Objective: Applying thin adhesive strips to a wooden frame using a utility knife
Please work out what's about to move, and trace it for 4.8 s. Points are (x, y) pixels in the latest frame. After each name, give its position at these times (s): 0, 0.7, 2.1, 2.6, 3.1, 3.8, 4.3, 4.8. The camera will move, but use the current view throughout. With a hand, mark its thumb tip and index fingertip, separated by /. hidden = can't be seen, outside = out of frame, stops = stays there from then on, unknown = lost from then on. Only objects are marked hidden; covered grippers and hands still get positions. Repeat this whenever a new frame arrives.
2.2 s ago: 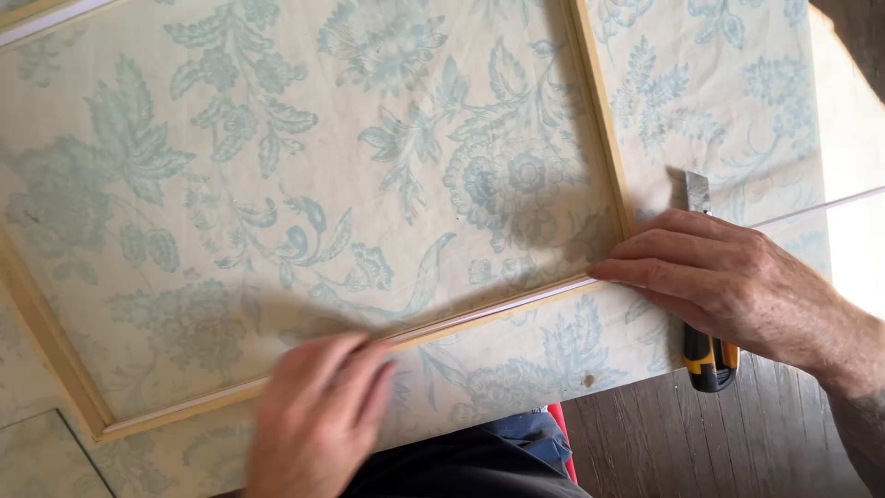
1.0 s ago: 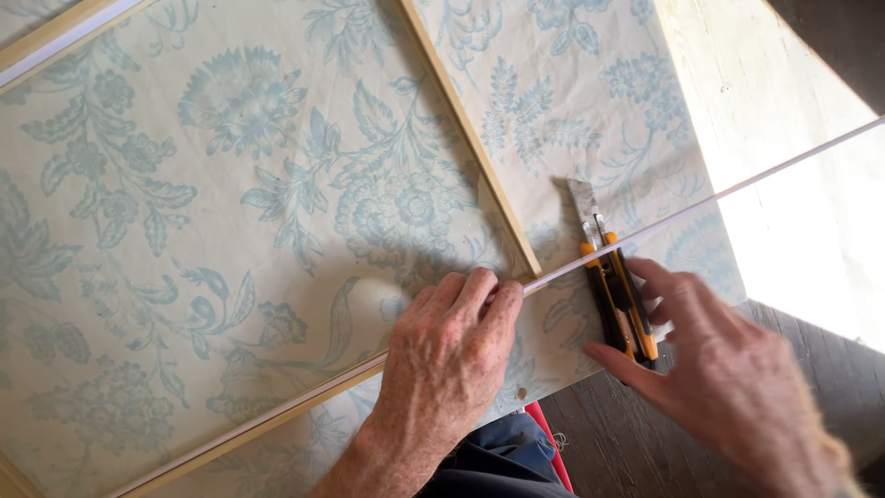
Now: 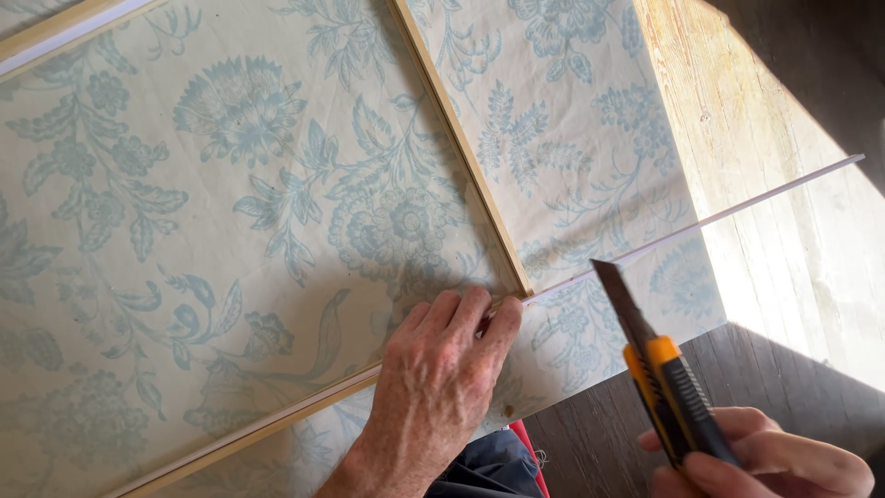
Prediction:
black and orange utility knife: (666, 385) (576, 374) hidden (586, 377) (600, 378) (582, 362) (762, 428) (644, 449)
long white adhesive strip: (531, 299) (543, 293) (540, 286) (547, 291) (543, 295) (546, 296) (597, 362) (565, 362)
left hand: (484, 321)/(507, 308) (490, 323)/(515, 307) (497, 306)/(519, 285) (498, 317)/(523, 292) (497, 316)/(519, 297) (496, 317)/(522, 293) (567, 384)/(572, 365) (540, 372)/(550, 366)
right hand: (648, 462)/(691, 469) (582, 455)/(588, 402) unknown

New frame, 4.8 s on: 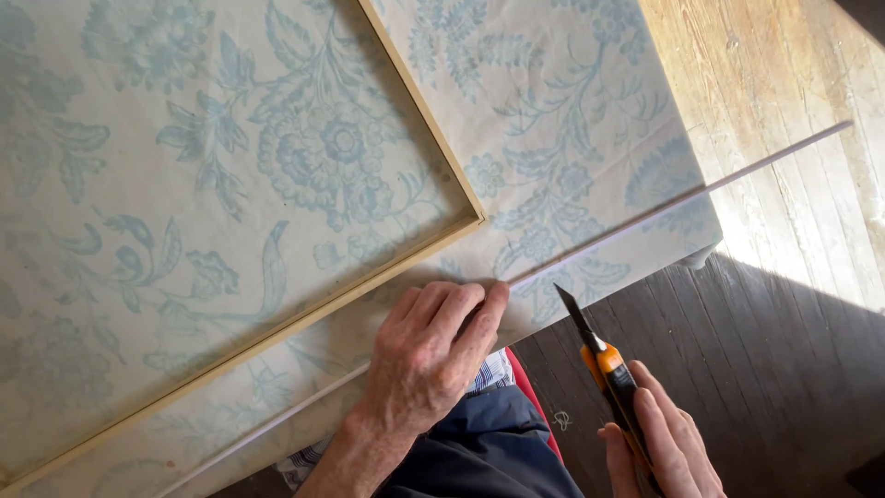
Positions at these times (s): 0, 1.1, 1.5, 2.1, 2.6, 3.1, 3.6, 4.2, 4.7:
black and orange utility knife: (613, 376) (556, 356) (555, 355) (555, 352) (555, 352) (559, 355) (561, 348) stops
long white adhesive strip: (514, 282) (503, 284) (500, 287) (500, 286) (500, 286) (501, 289) (390, 361) (401, 350) (257, 436)
left hand: (487, 295)/(498, 288) (489, 306)/(505, 291) (490, 307)/(505, 291) (491, 308)/(505, 289) (491, 310)/(505, 291) (489, 301)/(503, 290) (506, 338)/(522, 315) (512, 349)/(533, 307) (494, 293)/(546, 269)
right hand: (611, 422)/(642, 391) (573, 419)/(574, 375) (572, 417)/(572, 373) (570, 416)/(574, 371) (573, 417)/(573, 371) (578, 421)/(570, 372) (597, 414)/(579, 364) (619, 425)/(580, 359) (604, 427)/(578, 359)

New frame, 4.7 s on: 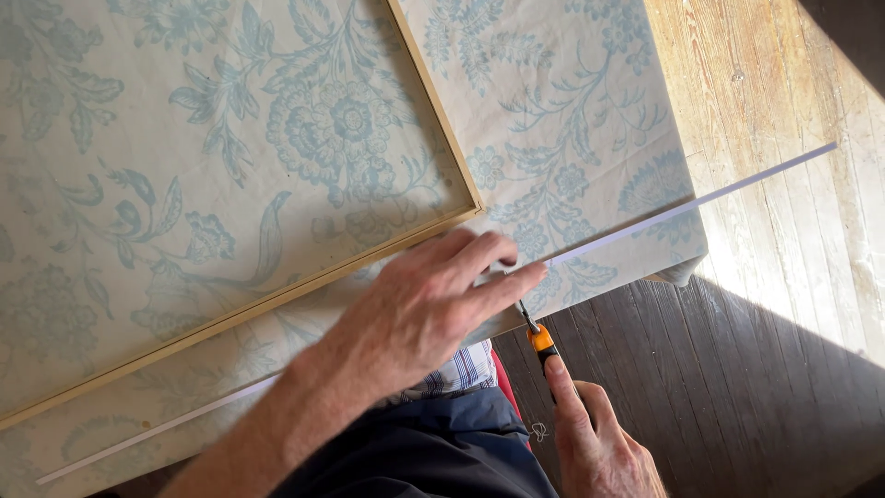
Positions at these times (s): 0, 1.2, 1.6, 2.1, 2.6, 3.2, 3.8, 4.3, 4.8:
left hand: (485, 283)/(538, 263) (490, 270)/(504, 265) (491, 275)/(505, 261) (496, 277)/(502, 267) (510, 285)/(500, 274) (499, 273)/(501, 273) (496, 274)/(498, 274) (492, 272)/(494, 276) (493, 270)/(501, 273)
right hand: (579, 429)/(560, 360) (575, 430)/(559, 364) (574, 422)/(559, 367) (571, 427)/(560, 367) (565, 421)/(560, 366) (561, 419)/(557, 362) (560, 414)/(550, 360) (555, 413)/(544, 361) (566, 410)/(552, 353)

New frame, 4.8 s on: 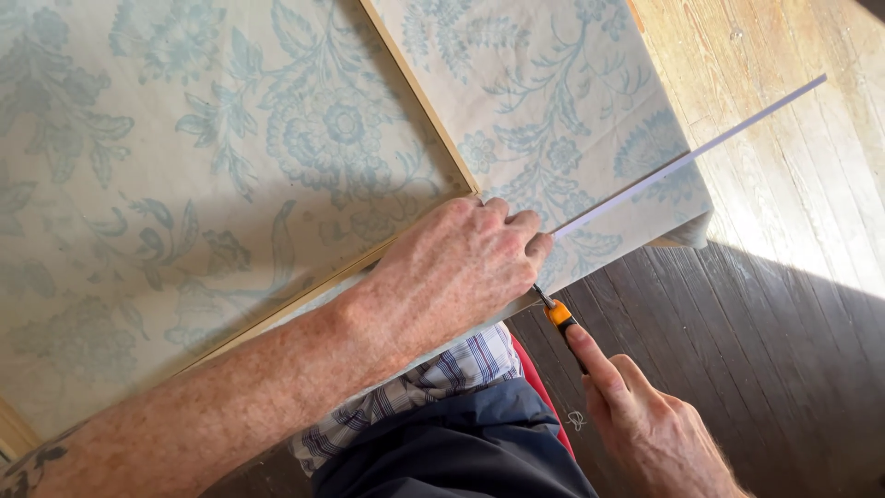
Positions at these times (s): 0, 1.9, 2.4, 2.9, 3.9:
long white adhesive strip: hidden (305, 385) (305, 385) (252, 422) outside
left hand: (511, 255)/(520, 257) outside outside outside outside

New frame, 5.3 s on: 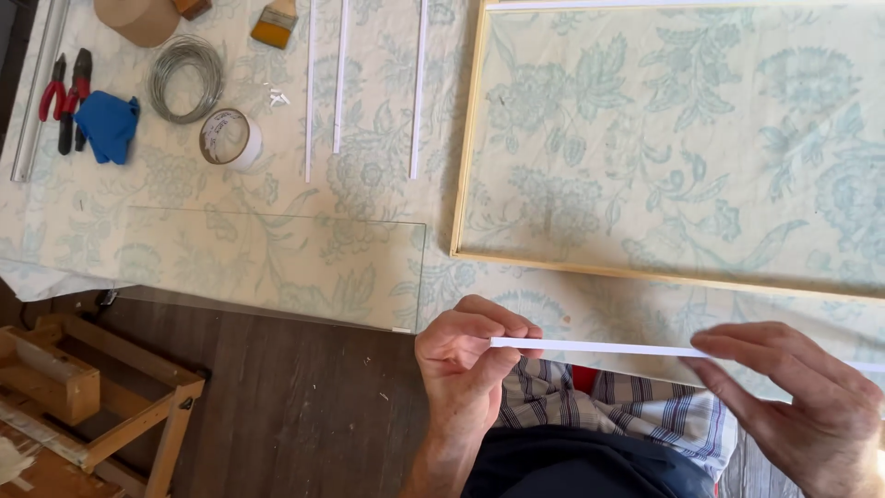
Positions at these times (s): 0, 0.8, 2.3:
long white adhesive strip: (664, 351) (833, 389) (498, 349)
right hand: (684, 371)/(693, 338) (544, 380)/(496, 329) (534, 375)/(500, 333)

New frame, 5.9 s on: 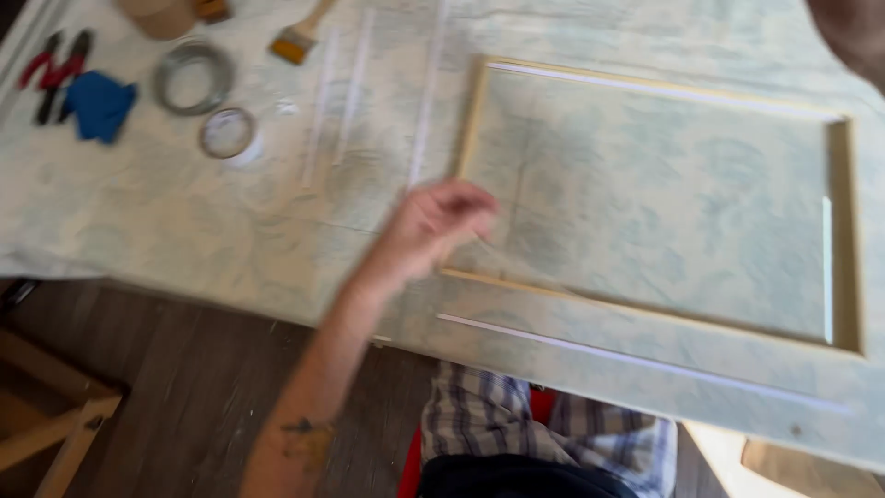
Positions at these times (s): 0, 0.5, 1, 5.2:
thin clear backing film: (509, 259) (278, 4) (252, 62) hidden
left hand: (486, 220)/(498, 206) (263, 23)/(272, 19) (251, 74)/(245, 58) (271, 63)/(287, 52)

